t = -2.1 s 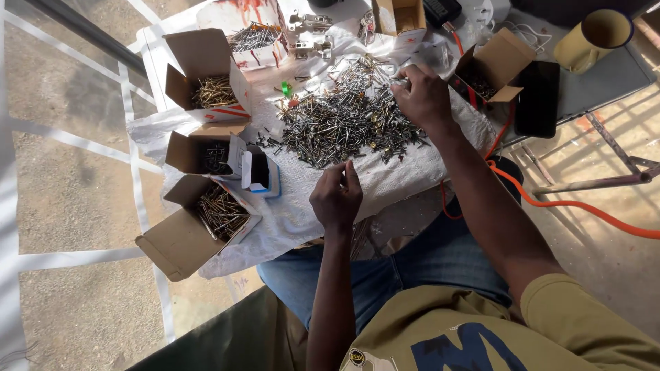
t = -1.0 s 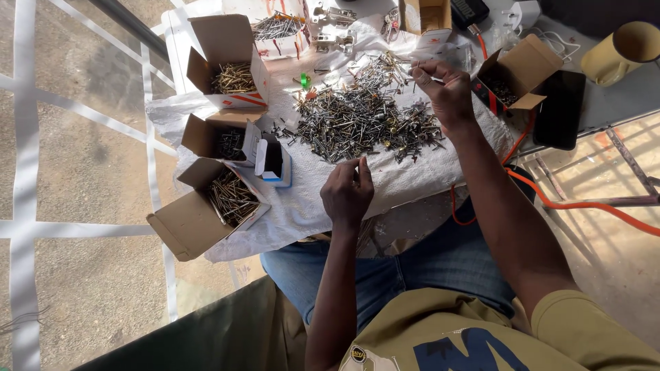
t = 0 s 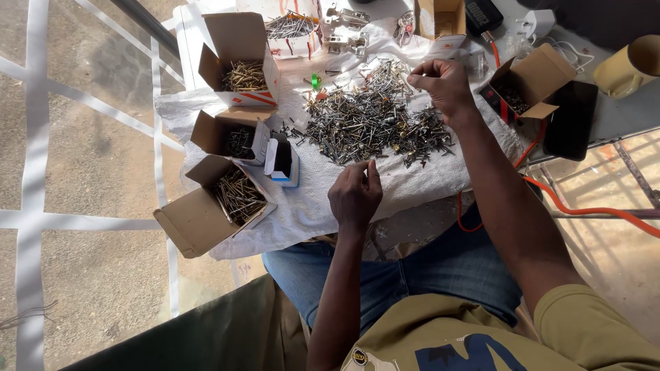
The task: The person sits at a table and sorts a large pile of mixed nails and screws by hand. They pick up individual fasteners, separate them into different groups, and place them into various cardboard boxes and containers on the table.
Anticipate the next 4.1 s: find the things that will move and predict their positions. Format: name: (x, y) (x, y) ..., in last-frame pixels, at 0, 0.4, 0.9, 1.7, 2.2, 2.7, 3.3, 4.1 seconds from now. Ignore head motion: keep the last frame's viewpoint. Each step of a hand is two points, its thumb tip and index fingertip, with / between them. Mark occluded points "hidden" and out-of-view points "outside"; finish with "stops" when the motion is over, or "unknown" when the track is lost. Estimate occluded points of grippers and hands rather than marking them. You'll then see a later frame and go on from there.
left hand: (372, 163)/(369, 169) (371, 163)/(369, 169) (372, 162)/(371, 168) (364, 169)/(366, 178) (364, 172)/(364, 181) (363, 175)/(362, 181) (364, 176)/(365, 183) (326, 165)/(344, 154)
right hand: (408, 81)/(412, 77) (427, 72)/(431, 75) (340, 68)/(340, 65) (354, 143)/(358, 136) (388, 123)/(379, 116) (403, 115)/(396, 107) (371, 142)/(372, 143) (332, 170)/(326, 157)

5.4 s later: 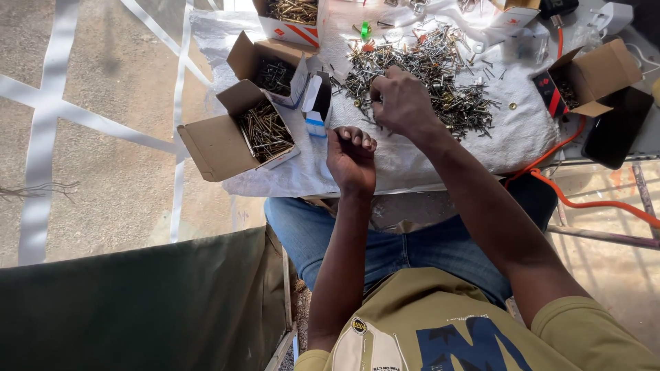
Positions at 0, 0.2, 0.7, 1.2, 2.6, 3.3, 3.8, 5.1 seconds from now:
handful of thin silver nails: (356, 150) (356, 149) (358, 148) (358, 147) (360, 136) (360, 134) (360, 131) (356, 141)
left hand: (328, 130)/(348, 141) (329, 129)/(349, 139) (332, 128)/(351, 139) (332, 128)/(351, 138) (338, 122)/(359, 115) (338, 121)/(359, 117) (337, 119)/(357, 114) (335, 120)/(353, 128)
right hand: (374, 108)/(375, 103) (398, 95)/(397, 94) (399, 88)/(401, 81) (401, 92)/(402, 86) (379, 84)/(377, 75) (390, 73)/(395, 77) (376, 109)/(375, 111) (381, 84)/(381, 74)

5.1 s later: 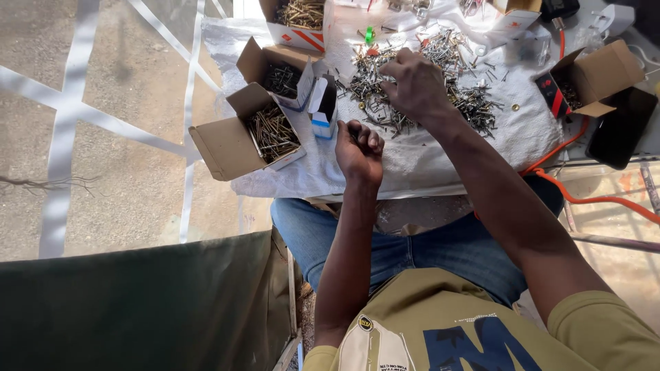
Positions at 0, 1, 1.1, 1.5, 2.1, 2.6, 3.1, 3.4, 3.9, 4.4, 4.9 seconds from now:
left hand: (339, 119)/(357, 126) (337, 122)/(357, 121) (336, 123)/(356, 121) (338, 121)/(357, 121) (338, 121)/(357, 122) (337, 122)/(355, 122) (338, 122)/(359, 116) (342, 121)/(356, 124) (343, 119)/(356, 127) (342, 119)/(356, 127) (340, 121)/(361, 113)
right hand: (384, 83)/(385, 74) (382, 75)/(390, 70) (384, 78)/(388, 72) (379, 81)/(381, 73) (386, 78)/(390, 73) (389, 79)/(393, 78) (382, 99)/(381, 98) (365, 80)/(366, 76) (364, 84)/(356, 73) (372, 85)/(374, 80) (379, 89)/(377, 88)

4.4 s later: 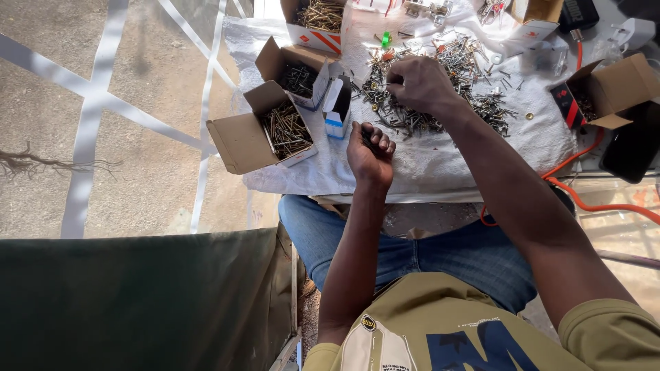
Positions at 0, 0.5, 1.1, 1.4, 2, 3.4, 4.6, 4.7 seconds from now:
left hand: (356, 122)/(369, 131) (353, 124)/(375, 117) (352, 125)/(366, 133) (350, 127)/(367, 122) (346, 133)/(364, 143) (353, 129)/(371, 133) outside (513, 15)/(505, 4)
right hand: (387, 90)/(389, 86) (394, 94)/(392, 93) (393, 88)/(393, 86) (382, 111)/(382, 110) (388, 126)/(397, 127) (396, 120)/(404, 121) (555, 106)/(524, 120) (570, 111)/(537, 116)

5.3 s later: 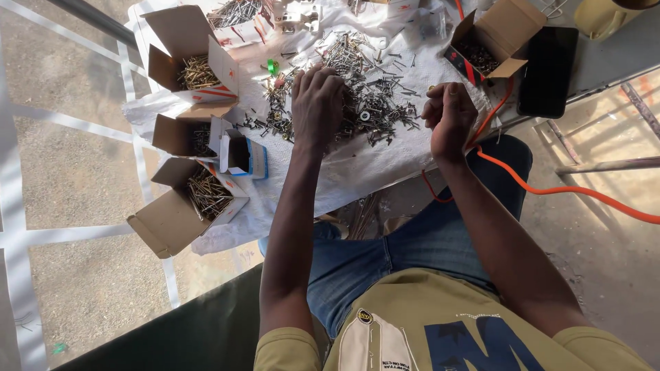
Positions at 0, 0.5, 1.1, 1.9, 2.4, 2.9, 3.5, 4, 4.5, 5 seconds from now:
left hand: (343, 86)/(342, 83) (364, 115)/(352, 88) (357, 196)/(330, 195) (304, 359)/(336, 357) (375, 168)/(367, 165) (373, 174)/(370, 174) (347, 170)/(343, 168) (335, 157)/(352, 145) (325, 168)/(340, 152) (323, 167)/(341, 150)
right hand: (454, 86)/(432, 97) (441, 88)/(425, 99) (432, 89)/(421, 103) (428, 90)/(418, 103) (419, 112)/(418, 117) (411, 129)/(411, 126) (413, 122)/(417, 122) (340, 159)/(344, 152) (362, 147)/(365, 143) (340, 163)/(342, 159)

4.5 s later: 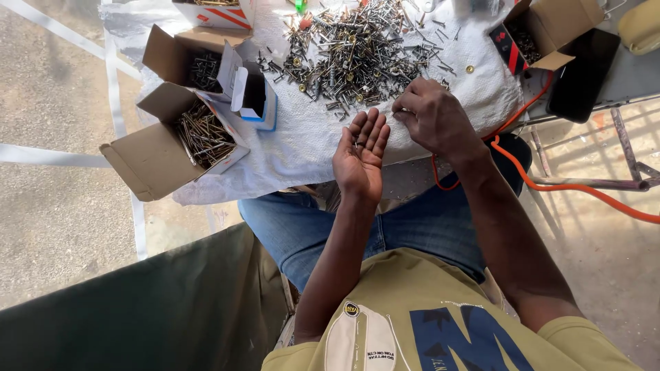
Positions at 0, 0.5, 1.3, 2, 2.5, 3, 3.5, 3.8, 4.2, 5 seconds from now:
small handful of short screws: (357, 147) (359, 143) (358, 144) (358, 144) (359, 145) (358, 143) (362, 143) (363, 146) (359, 131) (366, 126)
left hand: (345, 128)/(365, 114) (342, 127)/(364, 113) (342, 128)/(367, 114) (341, 129)/(367, 114) (343, 128)/(368, 114) (345, 127)/(367, 114) (354, 126)/(366, 115) (350, 123)/(363, 118) (341, 114)/(364, 123) (349, 112)/(374, 105)
right hand: (393, 112)/(397, 108) (372, 123)/(375, 119) (393, 107)/(396, 105) (408, 102)/(408, 100) (405, 101)/(409, 98) (392, 110)/(395, 104) (396, 94)/(394, 94) (419, 109)/(422, 99) (419, 113)/(422, 107) (414, 112)/(416, 116)

